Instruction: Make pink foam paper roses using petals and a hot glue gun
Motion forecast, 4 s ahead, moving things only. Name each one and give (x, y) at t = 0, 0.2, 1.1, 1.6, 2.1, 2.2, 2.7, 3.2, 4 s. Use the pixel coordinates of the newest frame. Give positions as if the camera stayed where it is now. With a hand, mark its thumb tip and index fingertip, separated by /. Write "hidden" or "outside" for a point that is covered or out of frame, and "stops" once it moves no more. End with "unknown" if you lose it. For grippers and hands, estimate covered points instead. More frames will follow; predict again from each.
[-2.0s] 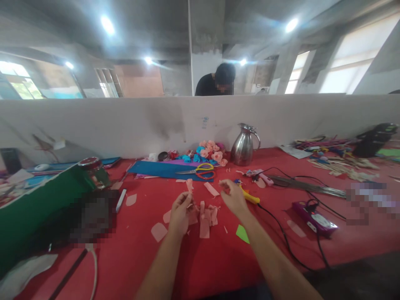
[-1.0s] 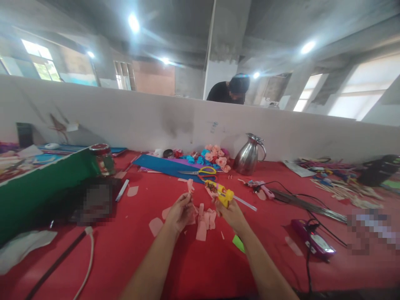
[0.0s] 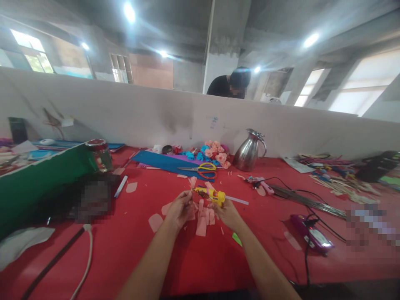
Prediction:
right hand: (209, 203)/(206, 199) (209, 203)/(207, 199) (210, 203)/(212, 207) (210, 203)/(209, 204) (211, 202)/(209, 206) (212, 202)/(211, 206) (213, 202)/(211, 207) (210, 205)/(208, 203) (210, 205)/(208, 204)

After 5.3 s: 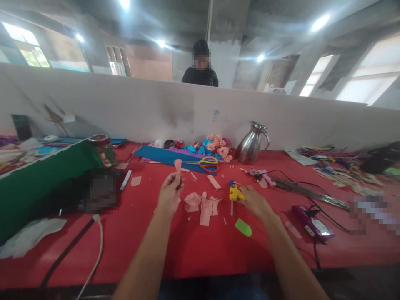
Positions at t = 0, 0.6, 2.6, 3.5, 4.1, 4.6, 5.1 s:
pink paper rose bud on a stem: (178, 166) (163, 173) hidden (180, 174) (188, 176) (192, 178) (196, 180)
left hand: (182, 176)/(179, 178) (165, 182)/(163, 184) unknown
right hand: (240, 198)/(238, 189) (191, 196)/(192, 196) (190, 197)/(190, 195) (199, 183)/(200, 185) (199, 182)/(200, 184) (197, 185)/(199, 185) (198, 184)/(203, 182)

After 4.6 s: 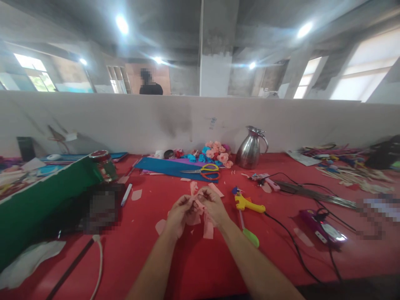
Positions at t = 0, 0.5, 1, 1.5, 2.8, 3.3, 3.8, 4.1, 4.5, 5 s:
right hand: (198, 196)/(200, 196) (200, 194)/(205, 192) (199, 194)/(199, 196) (198, 196)/(196, 196) (197, 196)/(195, 197) (211, 187)/(207, 183) (197, 198)/(193, 197) (198, 194)/(196, 196) (204, 189)/(201, 193) (204, 195)/(202, 197)

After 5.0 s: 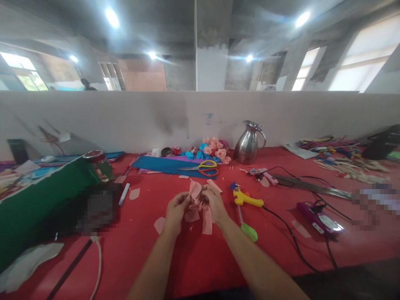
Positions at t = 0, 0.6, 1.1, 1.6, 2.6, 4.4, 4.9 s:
yellow hot glue gun: (241, 197) (241, 197) (241, 197) (241, 197) (241, 197) hidden (208, 198)
right hand: (201, 192)/(199, 194) (194, 196)/(192, 197) (196, 195)/(196, 198) (194, 197)/(191, 198) (213, 181)/(209, 184) unknown

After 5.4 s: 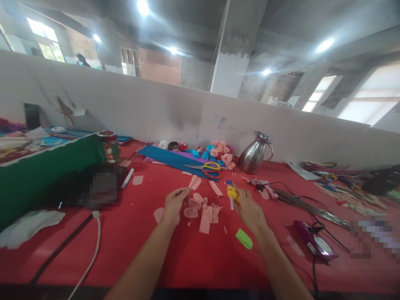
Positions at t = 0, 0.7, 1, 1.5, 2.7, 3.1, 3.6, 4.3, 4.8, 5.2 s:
yellow hot glue gun: (233, 193) (243, 201) stops
pink paper rose bud on a stem: (194, 182) (205, 187) (206, 189) (207, 189) (205, 188) (205, 188) (207, 190) (199, 181) (203, 185) (207, 188)
left hand: (191, 190)/(190, 190) (199, 193)/(199, 193) (201, 194)/(201, 195) (198, 194)/(200, 194) (196, 193)/(199, 193) (196, 193)/(199, 192) (198, 196)/(202, 194) (193, 189)/(194, 188) (197, 192)/(197, 191) (197, 194)/(199, 194)
right hand: (234, 200)/(235, 194) (200, 192)/(197, 192) (203, 193)/(199, 192) (203, 194)/(200, 194) (214, 194)/(211, 193) (205, 196)/(206, 196) (205, 194)/(206, 198) (210, 193)/(208, 194) (205, 196)/(204, 192) (207, 194)/(205, 197)

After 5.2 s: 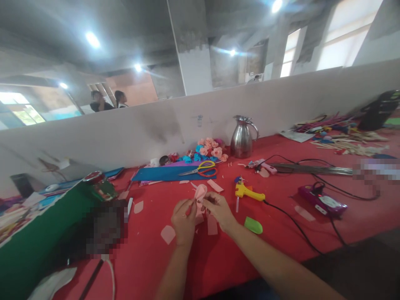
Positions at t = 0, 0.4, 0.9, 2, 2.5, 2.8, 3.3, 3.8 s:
pink paper rose bud on a stem: (201, 193) (200, 192) (203, 195) (208, 199) (206, 201) (205, 201) (206, 198) (205, 197)
left hand: (194, 202)/(196, 201) (194, 203)/(195, 201) (196, 201)/(198, 200) (202, 204)/(205, 205) (202, 204)/(205, 204) (202, 204)/(204, 203) (200, 205)/(204, 206) (198, 204)/(200, 203)
right hand: (200, 200)/(201, 202) (206, 198)/(202, 195) (210, 189)/(207, 191) (200, 187)/(205, 200) (194, 193)/(210, 202) (195, 202)/(209, 204) (192, 194)/(208, 201) (207, 167)/(200, 183)

